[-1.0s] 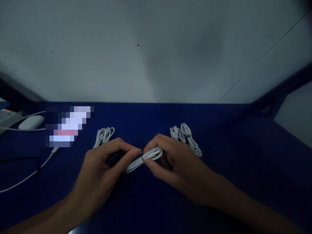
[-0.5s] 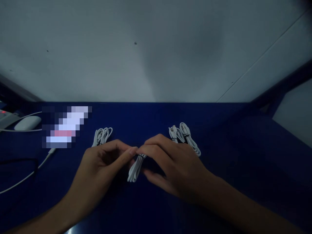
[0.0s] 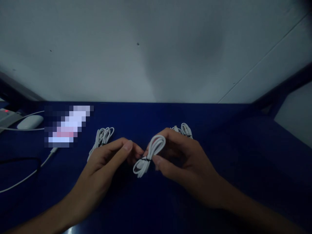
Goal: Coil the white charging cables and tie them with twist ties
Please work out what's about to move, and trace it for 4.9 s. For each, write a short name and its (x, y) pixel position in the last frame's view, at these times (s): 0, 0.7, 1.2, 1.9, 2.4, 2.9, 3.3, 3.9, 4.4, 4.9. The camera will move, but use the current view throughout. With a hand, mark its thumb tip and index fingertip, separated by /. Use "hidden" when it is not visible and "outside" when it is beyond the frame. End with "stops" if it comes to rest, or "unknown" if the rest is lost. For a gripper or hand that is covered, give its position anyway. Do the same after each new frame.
white charging cable: (149, 157) (140, 150) (141, 154) (143, 157) (140, 153) (138, 150) (139, 151) (140, 155) (139, 151) (137, 147)
black twist tie: (146, 159) (141, 150) (146, 154) (148, 152) (147, 151) (145, 151) (145, 149) (148, 154) (146, 152) (146, 149)
left hand: (135, 144)/(142, 158) (142, 154)/(146, 146) (143, 162)/(143, 158) (144, 167)/(143, 165) (143, 157)/(149, 151) (140, 153)/(145, 146) (143, 154)/(141, 159) (143, 157)/(150, 153) (139, 155)/(145, 145) (141, 151)/(144, 145)
right hand: (150, 161)/(148, 157) (152, 155)/(151, 146) (148, 155)/(149, 154) (151, 152)/(150, 154) (151, 151)/(150, 152) (147, 159)/(152, 162) (151, 150)/(149, 151) (148, 153)/(149, 159) (146, 154)/(151, 163) (148, 154)/(150, 155)

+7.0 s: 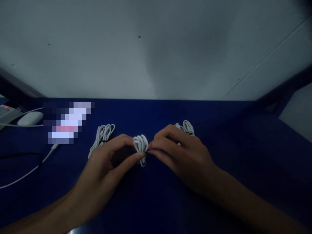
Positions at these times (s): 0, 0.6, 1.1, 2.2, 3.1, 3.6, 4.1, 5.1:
white charging cable: (141, 148) (143, 147) (145, 149) (142, 148) (140, 145) (139, 147) (141, 146) (125, 137)
left hand: (145, 153)/(145, 153) (144, 152)/(149, 146) (145, 154)/(152, 150) (147, 154)/(144, 155) (145, 153)/(142, 147) (144, 152)/(139, 157) (146, 152)/(141, 152) (130, 130)/(136, 136)
right hand: (152, 146)/(150, 148) (152, 146)/(148, 156) (149, 149)/(153, 160) (153, 146)/(150, 150) (152, 151)/(151, 150) (150, 151)/(149, 156) (150, 151)/(148, 152) (146, 171)/(148, 173)

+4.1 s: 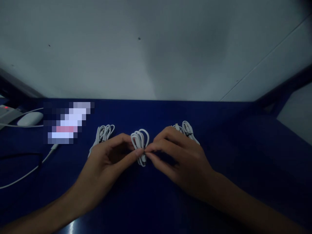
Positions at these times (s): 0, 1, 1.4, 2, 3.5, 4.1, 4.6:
white charging cable: (140, 146) (125, 137) (120, 140) (124, 146) stops
black twist tie: (145, 153) hidden hidden (151, 147) hidden hidden hidden
left hand: (145, 152)/(140, 152) (130, 130)/(135, 137) (130, 135)/(129, 150) (137, 149)/(130, 164) (136, 141)/(142, 145) stops
right hand: (149, 151)/(147, 152) (145, 171)/(148, 172) (149, 166)/(152, 168) (149, 146)/(151, 153) (164, 134)/(169, 142) stops

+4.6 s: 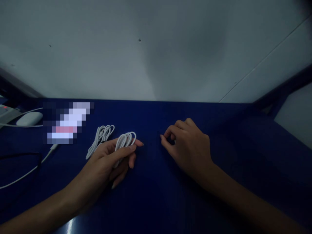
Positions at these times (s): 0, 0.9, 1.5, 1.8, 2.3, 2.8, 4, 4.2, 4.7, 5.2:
white charging cable: (124, 146) (122, 152) (135, 166) (139, 168) (147, 144) (145, 153) (144, 158) (145, 158) (149, 156) (150, 158)
left hand: (138, 142)/(143, 144) (128, 135)/(141, 141) (133, 138)/(151, 164) (137, 141)/(152, 178) (145, 152)/(146, 153) (146, 151)/(146, 154) (149, 155)/(152, 157) (147, 150)/(152, 156) (143, 150)/(156, 155) (146, 151)/(155, 157)
right hand: (164, 135)/(168, 141) (161, 136)/(167, 145) (148, 158)/(142, 148) (143, 165)/(145, 159) (151, 144)/(151, 152) (149, 153)/(152, 147) (148, 145)/(150, 166) (151, 143)/(160, 168) (151, 141)/(163, 169) (149, 144)/(165, 173)

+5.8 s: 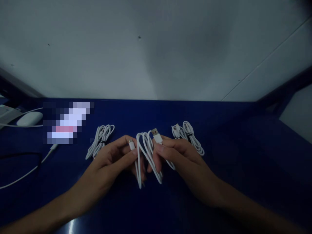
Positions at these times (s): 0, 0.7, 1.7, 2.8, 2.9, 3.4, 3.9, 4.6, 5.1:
white charging cable: (149, 156) (149, 150) (147, 149) (149, 159) (149, 159) (155, 151) (156, 157) (155, 155) (151, 154)
left hand: (144, 150)/(151, 152) (140, 147)/(146, 158) (124, 135)/(143, 144) (149, 153)/(144, 140) (149, 155)/(142, 140) (139, 145)/(142, 144) (142, 147)/(149, 157) (148, 155)/(153, 164) (147, 154)/(146, 168)
right hand: (152, 143)/(161, 178) (158, 136)/(156, 164) (161, 132)/(160, 163) (153, 139)/(138, 171) (152, 140)/(135, 169) (161, 132)/(143, 153) (154, 143)/(145, 174) (154, 147)/(157, 183) (147, 156)/(146, 182)

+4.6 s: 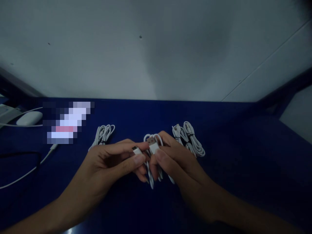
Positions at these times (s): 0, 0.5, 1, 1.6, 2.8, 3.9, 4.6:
white charging cable: (154, 157) (150, 156) (152, 157) (150, 161) (152, 162) (150, 164) (149, 167)
left hand: (147, 157)/(152, 166) (146, 156)/(145, 170) (145, 150)/(150, 160) (146, 160)/(141, 163) (148, 156)/(146, 165) (148, 159)/(145, 164) (145, 159)/(145, 165)
right hand: (153, 149)/(155, 186) (146, 158)/(145, 184) (153, 146)/(154, 180) (149, 153)/(151, 187) (148, 152)/(152, 186) (148, 154)/(151, 185) (145, 161)/(139, 187)

